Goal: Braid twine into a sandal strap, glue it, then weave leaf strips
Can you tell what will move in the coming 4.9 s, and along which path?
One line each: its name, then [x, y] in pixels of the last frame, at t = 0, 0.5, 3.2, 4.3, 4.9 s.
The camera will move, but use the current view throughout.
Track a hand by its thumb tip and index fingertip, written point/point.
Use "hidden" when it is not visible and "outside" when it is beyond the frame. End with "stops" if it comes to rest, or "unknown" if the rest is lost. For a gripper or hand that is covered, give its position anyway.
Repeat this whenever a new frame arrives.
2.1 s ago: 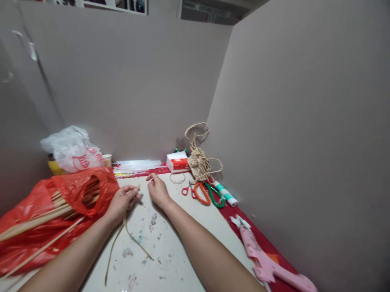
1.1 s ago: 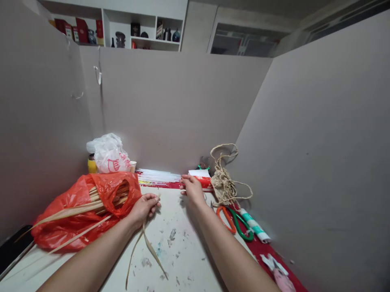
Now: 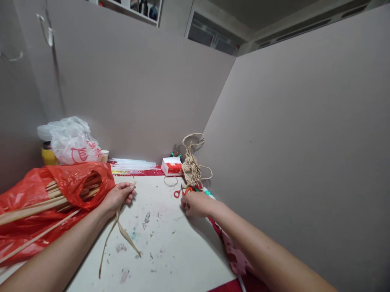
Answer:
bunch of dried leaf strips: [117, 217] [118, 216] [130, 220] [141, 230] [134, 228]
green and white tube-shaped spool: [208, 194] hidden [214, 197] [196, 179] [165, 198]
left hand: [137, 187]/[133, 189] [137, 187]/[134, 189] [151, 179]/[149, 182] [167, 188]/[166, 195] [162, 190]/[154, 199]
right hand: [190, 209]/[187, 209] [188, 202]/[190, 203] [215, 203]/[217, 198] [204, 186]/[200, 185] [172, 210]/[164, 203]

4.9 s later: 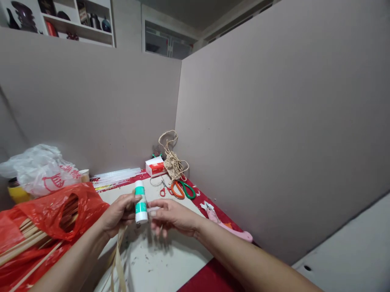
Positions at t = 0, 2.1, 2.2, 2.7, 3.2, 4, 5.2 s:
bunch of dried leaf strips: [120, 239] [120, 231] [121, 230] [121, 233] [118, 232] stops
green and white tube-shaped spool: [141, 202] [128, 196] [128, 195] [128, 198] [124, 196] [114, 193] [112, 190]
small red-handled scissors: [165, 190] [161, 190] [161, 192] [168, 199] [170, 186] [198, 166] [162, 184]
left hand: [141, 195]/[136, 206] [129, 189]/[130, 198] [128, 189]/[129, 198] [129, 193]/[128, 200] [124, 190]/[126, 194] [114, 186]/[117, 190] [112, 182]/[119, 189]
right hand: [151, 211]/[147, 207] [163, 198]/[163, 192] [164, 200]/[164, 194] [168, 202]/[168, 196] [167, 189]/[168, 184] [193, 167]/[195, 166] [162, 179]/[158, 183]

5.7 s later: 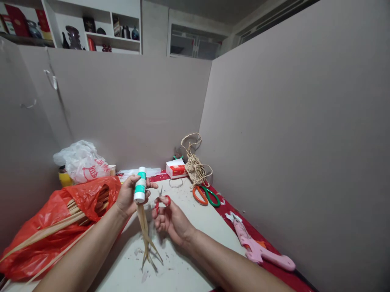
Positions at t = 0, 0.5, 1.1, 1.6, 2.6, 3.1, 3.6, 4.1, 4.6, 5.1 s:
bunch of dried leaf strips: [144, 225] [140, 225] [140, 223] [142, 225] [143, 222] [143, 220] [147, 225] [149, 226] [153, 228] [153, 229]
green and white tube-shaped spool: [141, 185] [136, 190] [135, 187] [137, 188] [142, 189] [142, 188] [149, 190] [152, 191] [156, 194] [157, 197]
small red-handled scissors: [161, 201] [190, 184] [185, 194] [160, 203] [199, 172] [199, 184] [164, 211] [163, 207] [166, 206] [167, 209]
left hand: [141, 178]/[147, 184] [143, 181]/[152, 185] [140, 179]/[148, 184] [141, 180]/[152, 184] [145, 181]/[153, 185] [144, 180]/[153, 183] [149, 183]/[158, 187] [151, 185]/[160, 187] [155, 188]/[162, 191] [156, 193]/[156, 199]
right hand: [163, 195]/[158, 201] [191, 180]/[189, 184] [186, 189]/[180, 192] [163, 198]/[159, 204] [198, 170]/[194, 175] [199, 180]/[193, 186] [162, 205]/[158, 214] [160, 200]/[157, 210] [162, 200]/[159, 211] [165, 203]/[162, 217]

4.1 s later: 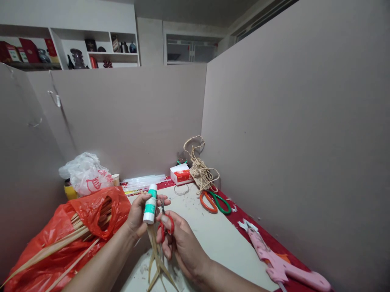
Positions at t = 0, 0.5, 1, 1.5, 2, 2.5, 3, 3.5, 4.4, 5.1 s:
bunch of dried leaf strips: [153, 242] [156, 244] [157, 246] [154, 249] [153, 236] [122, 211] [141, 232] [144, 233] [128, 219] [141, 223]
green and white tube-shaped spool: [151, 204] [154, 208] [154, 211] [156, 215] [149, 207] [113, 182] [152, 198] [214, 190] [228, 201] [228, 201]
small red-handled scissors: [165, 221] [168, 219] [168, 224] [173, 220] [175, 207] [169, 233] [170, 236] stops
left hand: [153, 196]/[162, 197] [157, 199]/[165, 202] [158, 205]/[159, 211] [162, 209]/[157, 213] [152, 201]/[153, 201] [116, 171]/[117, 174] [157, 190]/[151, 198] [162, 198]/[159, 204] [143, 186]/[141, 192] [152, 192]/[148, 197]
right hand: [163, 213]/[160, 223] [164, 212]/[162, 224] [167, 216]/[166, 232] [176, 211]/[170, 230] [176, 209]/[176, 203] [178, 242]/[168, 235] [150, 214]/[154, 195] [217, 201]/[215, 198] [153, 200]/[158, 201] [165, 175]/[167, 179]

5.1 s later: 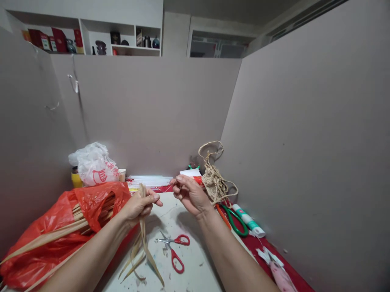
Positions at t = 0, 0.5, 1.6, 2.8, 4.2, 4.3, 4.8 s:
bunch of dried leaf strips: [143, 227] [140, 228] [146, 233] [148, 231] [134, 189] [131, 185] [131, 182]
left hand: [160, 195]/[153, 199] [154, 194]/[153, 199] [165, 201]/[165, 205] [164, 197]/[159, 200] [154, 187]/[154, 190] [150, 184]/[151, 187] [148, 185]/[147, 190]
right hand: [177, 178]/[178, 183] [180, 177]/[184, 180] [185, 172]/[187, 177] [164, 195]/[165, 193] [159, 189]/[162, 194] [163, 185]/[164, 193] [168, 207]/[169, 202]

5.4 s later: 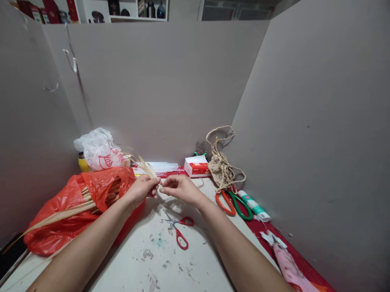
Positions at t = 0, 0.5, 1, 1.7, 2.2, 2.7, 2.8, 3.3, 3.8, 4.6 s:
bunch of dried leaf strips: [150, 172] [156, 176] [159, 174] [159, 174] [159, 174] [157, 176] [156, 176] [159, 178] [158, 177] [154, 179]
left hand: [163, 178]/[159, 187] [164, 183]/[163, 184] [165, 186]/[166, 183] [164, 183]/[166, 182] [164, 184]/[166, 183] [164, 183]/[163, 185] [164, 183]/[163, 185] [161, 184]/[161, 186] [164, 182]/[165, 186] [162, 184]/[160, 189]

